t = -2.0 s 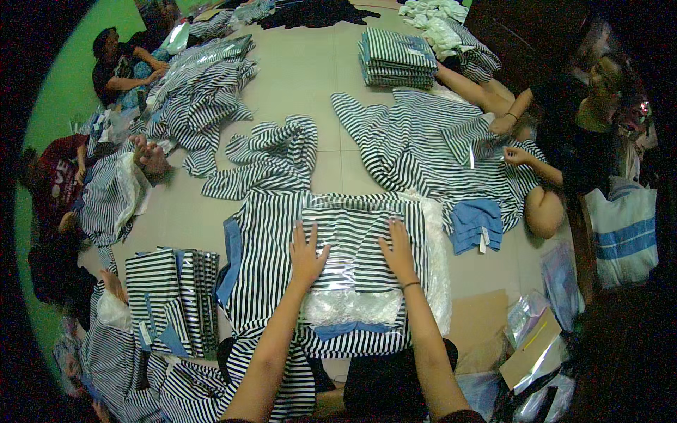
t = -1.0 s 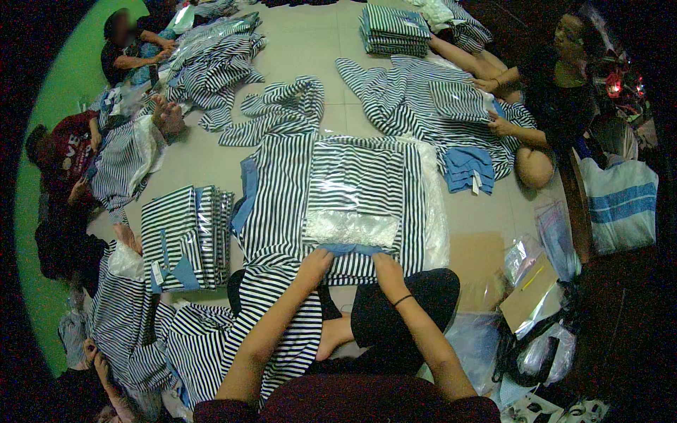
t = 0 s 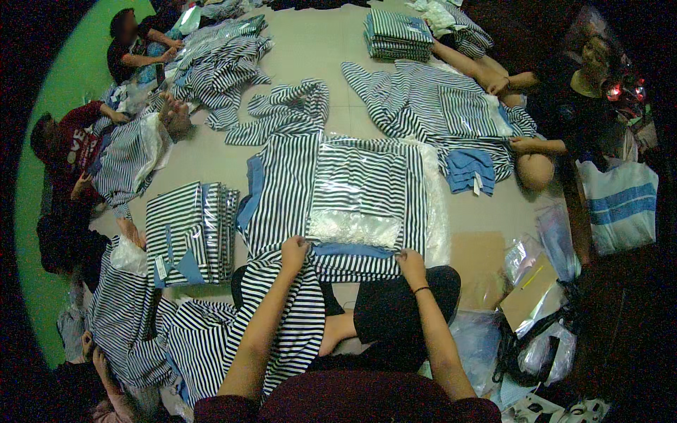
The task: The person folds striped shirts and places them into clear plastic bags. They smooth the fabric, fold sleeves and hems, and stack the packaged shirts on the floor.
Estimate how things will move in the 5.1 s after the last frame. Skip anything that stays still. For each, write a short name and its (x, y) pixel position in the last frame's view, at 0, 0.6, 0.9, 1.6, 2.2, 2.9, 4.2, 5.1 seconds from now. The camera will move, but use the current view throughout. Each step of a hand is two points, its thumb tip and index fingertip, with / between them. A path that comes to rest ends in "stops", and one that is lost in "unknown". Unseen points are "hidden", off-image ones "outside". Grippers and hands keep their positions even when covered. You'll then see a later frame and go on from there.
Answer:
folded striped shirt in clear plastic bag: (358, 198) (370, 172) (380, 213) (377, 177) (373, 157) (341, 194) (340, 186) (340, 178)
left hand: (308, 245)/(303, 242) (262, 126)/(260, 112) (254, 77)/(256, 77) (238, 95)/(240, 94) (266, 117)/(261, 114) (338, 253)/(337, 248) (337, 229)/(334, 227) (361, 230)/(364, 233)
right hand: (397, 258)/(402, 254) (491, 167)/(481, 161) (529, 139)/(516, 128) (519, 141)/(507, 134) (481, 148)/(472, 146) (366, 253)/(374, 245) (371, 222)/(378, 215) (383, 218)/(384, 213)

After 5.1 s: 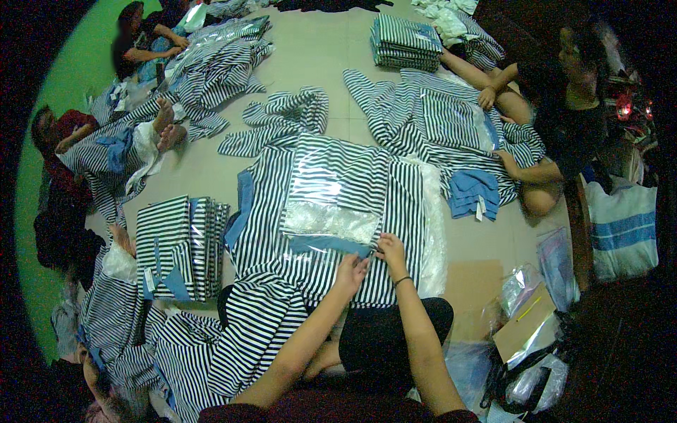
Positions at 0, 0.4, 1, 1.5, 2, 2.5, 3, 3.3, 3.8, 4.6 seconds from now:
left hand: (354, 252)/(357, 255) (330, 269)/(329, 257) (316, 264)/(309, 239) (302, 243)/(302, 233) (308, 276)/(311, 278) (333, 276)/(333, 255) (336, 287)/(337, 270) (336, 291)/(336, 277) (336, 283)/(336, 268) (317, 274)/(302, 250)
right hand: (378, 240)/(380, 235) (370, 255)/(371, 249) (338, 284)/(334, 265) (324, 264)/(324, 245) (333, 252)/(332, 231) (334, 238)/(335, 232) (333, 248)/(331, 237) (329, 247)/(329, 236) (331, 242)/(329, 228) (336, 279)/(353, 253)

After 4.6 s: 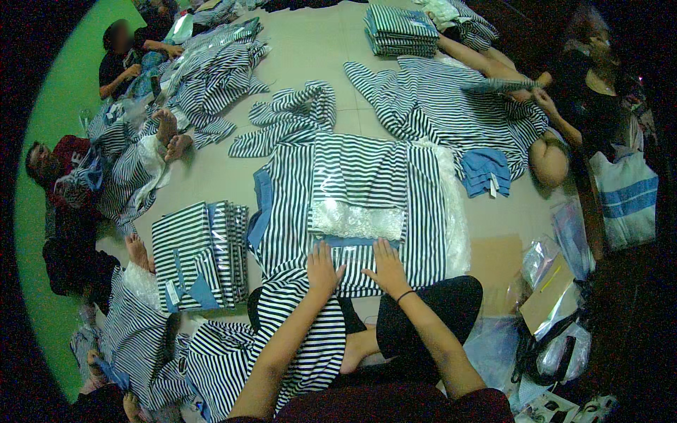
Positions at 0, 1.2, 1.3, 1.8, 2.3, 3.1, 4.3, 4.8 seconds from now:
folded striped shirt in clear plastic bag: (359, 190) (372, 184) (373, 184) (373, 183) (372, 186) stops
thin clear adhesive backing strip: hidden hidden hidden (327, 253) (420, 254) hidden hidden hidden
left hand: (343, 266)/(326, 244) (325, 231)/(324, 232) (324, 240)/(324, 243) (323, 248)/(327, 250) (322, 247)/(324, 253) (313, 251)/(319, 247) (341, 236)/(339, 228) (333, 240)/(327, 223)
right hand: (362, 269)/(377, 241) (429, 246)/(434, 233) (421, 244)/(421, 234) (327, 253)/(328, 250) (443, 266)/(446, 265) (419, 245)/(415, 241) (353, 245)/(354, 232) (400, 241)/(414, 219)

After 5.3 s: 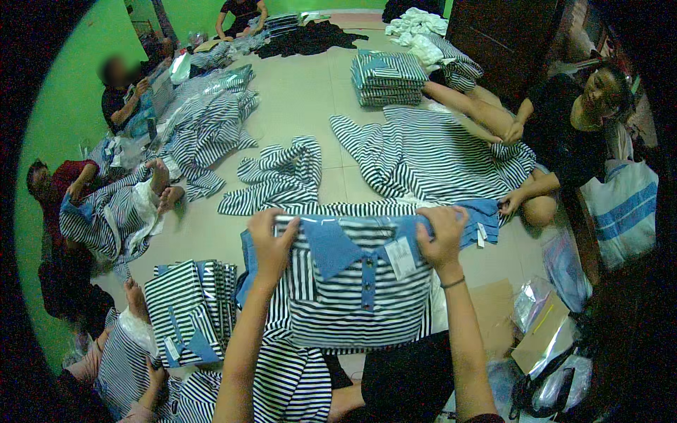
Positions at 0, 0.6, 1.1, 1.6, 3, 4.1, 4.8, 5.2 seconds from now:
folded striped shirt in clear plastic bag: (360, 277) (354, 292) (358, 290) (361, 289) (195, 301) (190, 300) (180, 304) (180, 304)
left hand: (295, 225)/(281, 218) (351, 290)/(349, 270) (355, 287)/(353, 267) (322, 288)/(309, 283) (156, 293)/(154, 289) (189, 298)/(176, 284) (301, 346)/(296, 325) (315, 373)/(309, 354)
right hand: (414, 229)/(419, 218) (358, 291)/(366, 270) (363, 287)/(369, 267) (403, 286)/(413, 280) (207, 313)/(220, 301) (200, 317)/(192, 298) unknown

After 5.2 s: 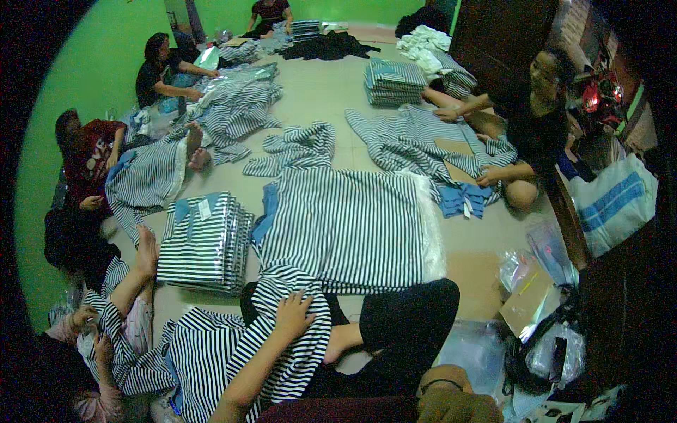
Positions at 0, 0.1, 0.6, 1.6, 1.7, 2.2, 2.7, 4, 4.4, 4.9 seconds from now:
brown cardboard folding board: (473, 281) (473, 281) (473, 281) (481, 279) (482, 279) (485, 284) (488, 261) (307, 208) (305, 215) (308, 216)
thin clear adhesive backing strip: hidden hidden hidden hidden hidden hidden hidden hidden (323, 227) (388, 240)
left hand: (315, 316)/(311, 297) (310, 322)/(308, 301) (259, 321)/(238, 305) (280, 322)/(267, 309) (281, 321)/(268, 309) (275, 318)/(268, 320) (287, 329)/(272, 336) (266, 207)/(262, 203) (267, 196)/(263, 194) (317, 239)/(308, 217)
right hand: outside (437, 386)/(456, 361) (452, 303)/(455, 292) (449, 295)/(450, 294) (452, 294)/(454, 293) (464, 294)/(467, 293) (484, 282)/(488, 283) (321, 232)/(323, 222) (339, 221)/(343, 204) (411, 246)/(412, 244)

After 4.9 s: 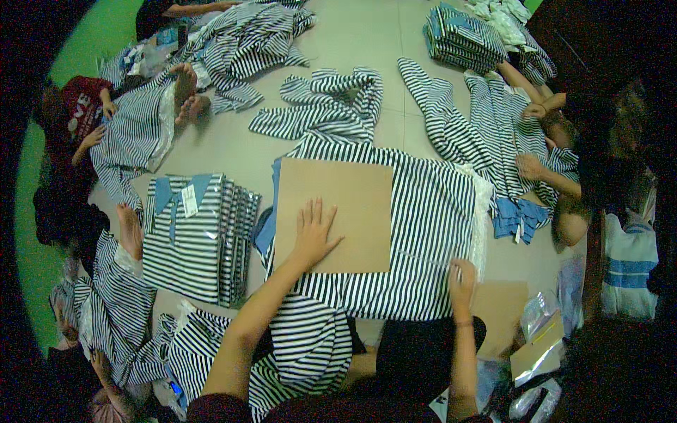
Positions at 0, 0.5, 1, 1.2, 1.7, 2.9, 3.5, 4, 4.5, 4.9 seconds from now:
brown cardboard folding board: (334, 216) (346, 221) (340, 222) (338, 220) (336, 221) (338, 222) (339, 217) (363, 208) stops
left hand: (341, 236)/(333, 205) (348, 246)/(348, 218) (275, 234)/(269, 227) (274, 251)/(267, 256) (271, 255)/(262, 252) (290, 251)/(305, 207) (289, 252)/(308, 208) (300, 228)/(298, 198) (298, 211)/(302, 197) (291, 232)/(297, 212)
right hand: (453, 271)/(453, 267) (426, 402)/(430, 405) (377, 301)/(382, 290) (321, 260)/(318, 231) (306, 252)/(303, 216) (319, 384)/(292, 372) (296, 375)/(286, 370) (311, 228)/(300, 223) (373, 286)/(378, 269) (427, 279)/(427, 277)

